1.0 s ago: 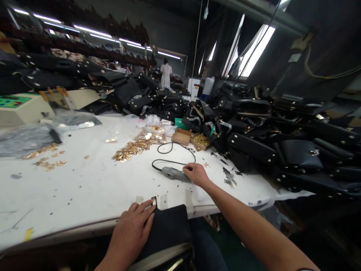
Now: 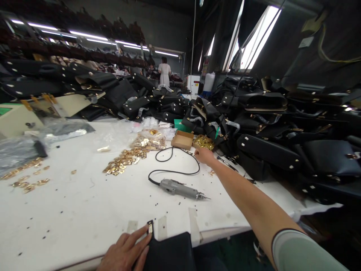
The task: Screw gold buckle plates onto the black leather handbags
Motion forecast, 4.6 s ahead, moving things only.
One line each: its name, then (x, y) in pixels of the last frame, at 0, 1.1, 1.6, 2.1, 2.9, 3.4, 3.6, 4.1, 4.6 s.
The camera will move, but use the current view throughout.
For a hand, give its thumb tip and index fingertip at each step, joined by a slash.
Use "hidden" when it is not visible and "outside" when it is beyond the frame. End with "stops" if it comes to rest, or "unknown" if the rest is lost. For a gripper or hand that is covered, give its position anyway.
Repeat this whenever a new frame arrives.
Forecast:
black leather handbag: (168, 256) outside outside outside outside outside outside outside outside
gold buckle backing plate: (195, 154) (151, 233) stops
right hand: (198, 156)/(196, 155) (152, 224)/(149, 223) (153, 225)/(152, 225) (158, 220)/(155, 225) (157, 222)/(155, 226) (155, 224)/(151, 228) (156, 225)/(154, 227) (155, 225)/(153, 233) (172, 198)/(168, 193)

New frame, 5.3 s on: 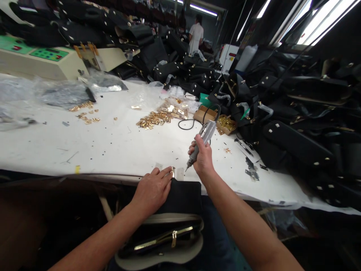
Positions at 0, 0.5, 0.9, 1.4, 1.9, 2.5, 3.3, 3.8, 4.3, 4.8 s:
grey corded electric screwdriver: (201, 143) (196, 143) (196, 142) (194, 143) (185, 142) (190, 142) (190, 146) (190, 146) (192, 147) (195, 143)
right hand: (200, 135)/(196, 139) (189, 137)/(188, 143) (189, 137)/(188, 144) (182, 140)/(181, 150) (171, 141)/(173, 151) (175, 142)/(175, 152) (174, 146)/(174, 160) (175, 146)/(174, 160) (176, 147)/(176, 160) (181, 142)/(179, 154)

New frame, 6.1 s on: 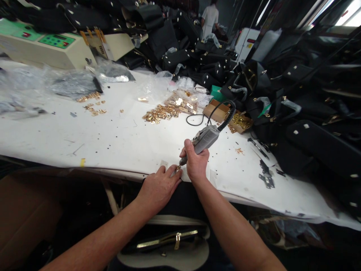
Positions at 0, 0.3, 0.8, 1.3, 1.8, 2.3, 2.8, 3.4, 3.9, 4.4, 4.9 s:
black leather handbag: (171, 222) (171, 222) (171, 223) (170, 224) (171, 225) (172, 223) (182, 206) (183, 206) (184, 205) (176, 220) (170, 222)
grey corded electric screwdriver: (201, 143) (200, 145) (194, 152) (189, 144) (197, 143) (218, 153) (292, 154) (262, 144) (258, 143) (255, 144) (204, 148)
left hand: (177, 180)/(182, 172) (177, 180)/(181, 172) (176, 180)/(181, 173) (177, 180)/(178, 172) (176, 179)/(177, 177) (177, 179)/(177, 177) (173, 182)/(175, 175) unknown
right hand: (186, 140)/(185, 152) (182, 143)/(184, 153) (175, 153)/(178, 159) (173, 146)/(177, 156) (177, 147)/(180, 153) (203, 148)/(199, 158) (278, 142)/(271, 151) (252, 136)/(246, 146) (248, 136)/(243, 145) (244, 135)/(240, 143) (190, 143)/(189, 155)

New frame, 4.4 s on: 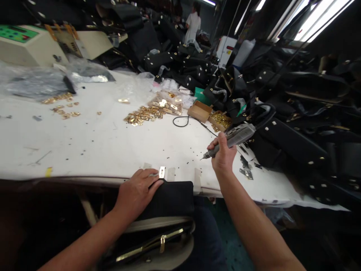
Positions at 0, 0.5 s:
black leather handbag: (159, 224) (152, 228)
grey corded electric screwdriver: (230, 141) (184, 147)
right hand: (220, 133)/(218, 141) (170, 144)/(170, 155)

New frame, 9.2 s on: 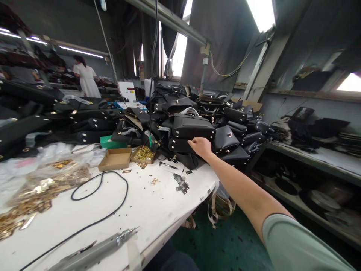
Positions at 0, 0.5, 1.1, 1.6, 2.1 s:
right hand: (189, 141)/(192, 145) (153, 201)/(155, 207) (118, 254)/(113, 243) unknown

